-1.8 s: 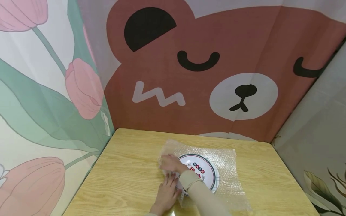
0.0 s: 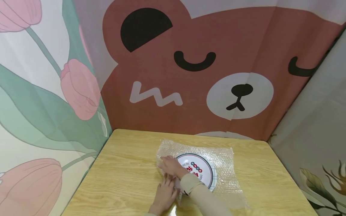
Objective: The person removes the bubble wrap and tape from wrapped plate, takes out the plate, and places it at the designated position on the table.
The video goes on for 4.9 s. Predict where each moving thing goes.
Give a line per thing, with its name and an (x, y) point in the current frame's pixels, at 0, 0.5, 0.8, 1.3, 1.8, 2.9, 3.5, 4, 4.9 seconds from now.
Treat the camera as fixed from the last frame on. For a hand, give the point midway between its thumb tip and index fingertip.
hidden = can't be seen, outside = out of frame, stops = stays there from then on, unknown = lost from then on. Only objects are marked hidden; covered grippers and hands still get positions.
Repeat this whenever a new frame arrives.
right hand: (161, 161) (169, 157) (174, 158) (180, 161) (188, 162) (205, 170) (206, 174) (205, 177) (206, 179)

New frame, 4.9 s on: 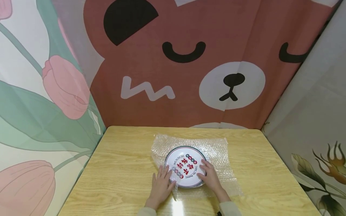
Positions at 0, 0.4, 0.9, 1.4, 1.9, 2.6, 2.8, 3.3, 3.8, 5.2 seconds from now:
left hand: (175, 176) (176, 177) (178, 175) (182, 171) (184, 176) (181, 171) (181, 171) (180, 171) (180, 169) (179, 168)

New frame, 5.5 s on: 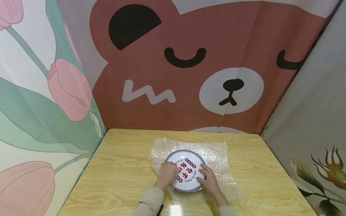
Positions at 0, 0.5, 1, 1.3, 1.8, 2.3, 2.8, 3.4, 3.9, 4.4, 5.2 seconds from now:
left hand: (177, 171) (174, 173) (171, 172) (169, 172) (166, 173) (163, 174) (160, 176) (159, 179) (160, 179) (156, 183) (163, 187)

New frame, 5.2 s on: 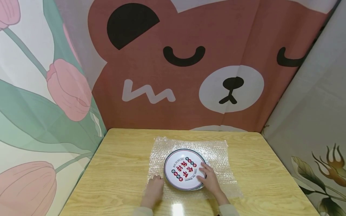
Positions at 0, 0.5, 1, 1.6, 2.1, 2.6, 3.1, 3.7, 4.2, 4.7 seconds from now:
right hand: (200, 174) (200, 174) (201, 173) (202, 172) (203, 171) (204, 170) (204, 169) (204, 169) (205, 168) (207, 168)

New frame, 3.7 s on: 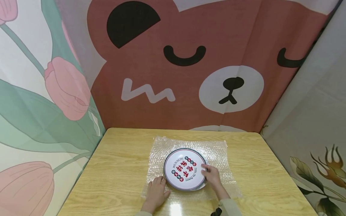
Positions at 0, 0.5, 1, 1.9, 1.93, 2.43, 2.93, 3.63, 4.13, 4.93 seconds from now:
white plate with red characters: (185, 169) (187, 168) (188, 167) (191, 167) (192, 167) (194, 166) (198, 165) (200, 165) (203, 166) (208, 165)
right hand: (204, 169) (205, 168) (207, 168) (210, 167) (210, 167) (213, 167) (217, 167) (220, 167) (223, 169) (227, 169)

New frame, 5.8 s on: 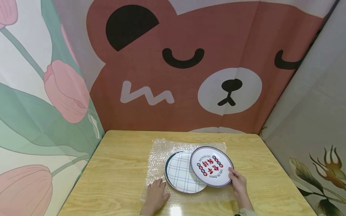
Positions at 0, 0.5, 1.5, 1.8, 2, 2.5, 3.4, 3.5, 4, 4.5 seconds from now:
white plate with red characters: (212, 167) (215, 167) (221, 168) (223, 167) (224, 167) (227, 169) (234, 171) (235, 171) stops
right hand: (230, 170) (234, 173) (240, 175) (242, 175) (243, 176) (246, 177) (253, 182) (253, 182) (254, 184) (255, 185)

